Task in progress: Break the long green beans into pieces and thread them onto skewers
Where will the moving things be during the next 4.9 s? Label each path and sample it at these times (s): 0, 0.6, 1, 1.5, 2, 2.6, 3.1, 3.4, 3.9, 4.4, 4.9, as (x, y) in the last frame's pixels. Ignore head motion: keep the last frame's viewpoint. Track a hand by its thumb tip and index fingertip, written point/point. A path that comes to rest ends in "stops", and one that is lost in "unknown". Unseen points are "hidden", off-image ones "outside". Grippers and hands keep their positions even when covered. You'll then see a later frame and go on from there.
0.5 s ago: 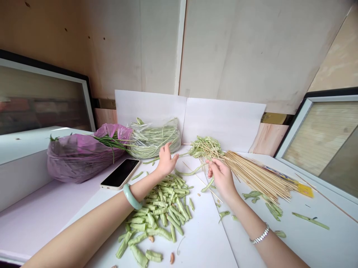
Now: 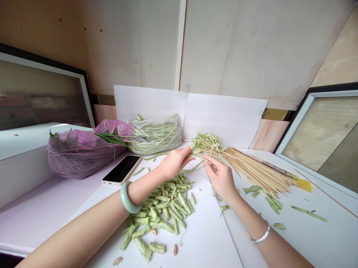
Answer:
long green bean: (205, 161) (198, 166) (214, 201) (222, 195) (216, 191) (196, 163) (199, 163) (201, 164) (200, 166) (203, 182) (215, 204)
left hand: (195, 159)/(192, 158) (199, 170)/(193, 172) (194, 170)/(193, 172) (171, 182)/(173, 189) (182, 185)/(184, 183) (192, 165)/(189, 166) (194, 162)/(194, 165) (197, 162)/(195, 160) (198, 169)/(195, 170) (194, 185)/(185, 190) (178, 197)/(168, 200)
right hand: (204, 163)/(201, 157) (201, 168)/(194, 167) (199, 168)/(192, 170) (207, 162)/(202, 166) (203, 165)/(196, 158) (201, 167)/(198, 164) (205, 167)/(200, 164) (202, 167)/(200, 162) (199, 170)/(200, 171) (192, 183)/(193, 184) (197, 188)/(201, 195)

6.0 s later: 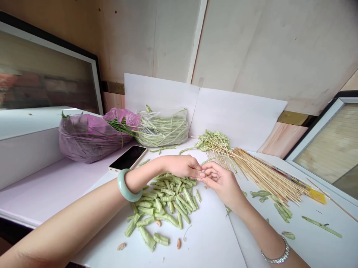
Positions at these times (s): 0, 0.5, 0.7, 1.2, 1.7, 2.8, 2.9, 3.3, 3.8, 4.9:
long green bean: (202, 174) (200, 191) (206, 190) (199, 176) (204, 176) (218, 168) (220, 164) (197, 186) (192, 170) (206, 173)
left hand: (209, 177)/(192, 178) (205, 198)/(186, 194) (200, 215)/(178, 207) (175, 179)/(175, 178) (207, 184)/(194, 183) (216, 168)/(205, 175) (212, 160)/(203, 168) (180, 165)/(181, 168) (187, 178)/(195, 171) (201, 175)/(202, 176)
right hand: (200, 175)/(201, 171) (199, 194)/(206, 205) (205, 198)/(210, 210) (200, 181)/(190, 171) (198, 177)/(204, 172) (216, 163)/(223, 178) (217, 160)/(217, 172) (196, 188)/(196, 189) (195, 177)/(196, 173) (205, 166)/(202, 165)

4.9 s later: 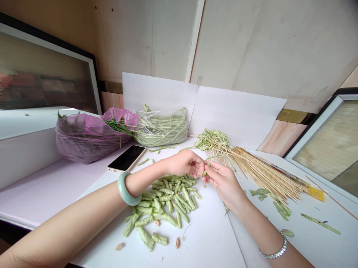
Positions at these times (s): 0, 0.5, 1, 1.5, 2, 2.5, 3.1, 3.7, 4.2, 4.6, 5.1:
long green bean: (205, 172) (206, 171) (209, 163) (207, 165) (200, 173) (196, 178) (193, 183) hidden hidden hidden hidden
left hand: (200, 174)/(201, 176) (199, 170)/(203, 177) (203, 169)/(204, 171) (202, 163)/(201, 165) (193, 147)/(191, 150) (203, 157)/(207, 160) (179, 163)/(182, 164) (179, 160)/(180, 163) (204, 158)/(197, 159) (201, 163)/(199, 164) (202, 207)/(209, 205)
right hand: (204, 165)/(201, 164) (205, 164)/(200, 161) (208, 163)/(211, 158) (204, 167)/(202, 152) (196, 179)/(195, 157) (192, 183)/(190, 163) (190, 192)/(192, 176) (190, 189)/(189, 179) (197, 173)/(198, 166) (204, 165)/(204, 166) (213, 161)/(212, 157)

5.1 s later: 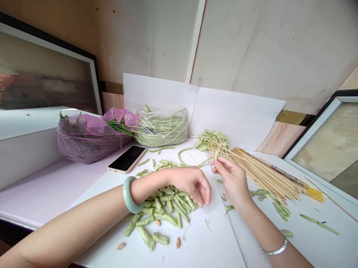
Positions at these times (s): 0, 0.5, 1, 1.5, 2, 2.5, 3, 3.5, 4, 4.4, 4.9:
long curved green bean: (186, 164) (186, 164) (186, 164) (205, 160) (210, 166) (186, 150) (186, 150) (186, 150) (186, 151) (199, 170) (192, 161)
left hand: (202, 207)/(209, 205) (211, 211)/(205, 202) (212, 190)/(208, 188) (210, 172)/(203, 173) (210, 169)/(210, 163) (210, 173)/(205, 174) (210, 176)/(206, 177) (210, 170)/(206, 173) (212, 163)/(209, 168) (209, 152)/(206, 159) (194, 134)/(194, 140)
right hand: (213, 161)/(212, 158) (198, 184)/(195, 186) (229, 165)/(228, 158) (230, 160)/(227, 157) (213, 167)/(210, 166) (213, 167)/(211, 176) (211, 164)/(219, 177) (211, 160)/(216, 174) (207, 162)/(211, 176) (209, 160)/(211, 174) (213, 157)/(215, 170)

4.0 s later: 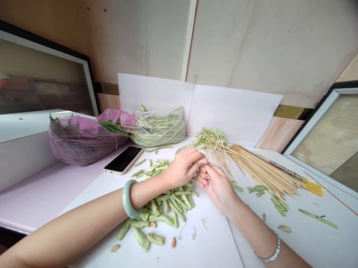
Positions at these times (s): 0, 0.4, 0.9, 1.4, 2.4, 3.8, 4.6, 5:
long curved green bean: (182, 150) (194, 169) (187, 159) (187, 153) (200, 165) (192, 168) (193, 158) (203, 183)
left hand: (207, 160)/(204, 166) (203, 150)/(201, 157) (187, 132)/(188, 138) (179, 126)/(182, 133) (203, 161)/(202, 159) (203, 154)/(196, 169) (197, 181)/(182, 183) (189, 169)/(179, 184)
right hand: (202, 160)/(206, 174) (204, 158)/(207, 172) (208, 155)/(212, 168) (225, 168)/(229, 169) (203, 160)/(197, 160) (198, 169)/(197, 170) (192, 176)/(188, 184) (210, 165)/(208, 175)

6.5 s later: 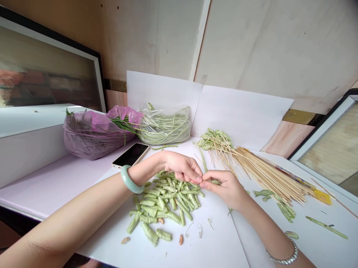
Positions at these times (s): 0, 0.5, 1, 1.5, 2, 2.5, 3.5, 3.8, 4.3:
long curved green bean: (204, 165) (194, 164) (203, 185) (200, 172) (205, 184) (208, 179) (193, 176) (201, 171) (198, 184)
left hand: (206, 184)/(196, 187) (196, 199)/(184, 202) (187, 176)/(184, 175) (196, 164)/(191, 169) (213, 179)/(193, 178) (213, 178)/(191, 182) (213, 171)/(197, 183) (211, 181)/(198, 180) (206, 199)/(187, 192)
right hand: (198, 183)/(199, 187) (205, 189)/(213, 199) (217, 164)/(215, 167) (202, 173)/(199, 158) (200, 175)/(203, 180) (204, 181)/(203, 186) (198, 180)/(205, 174) (200, 176)/(207, 171) (201, 189)/(214, 204)

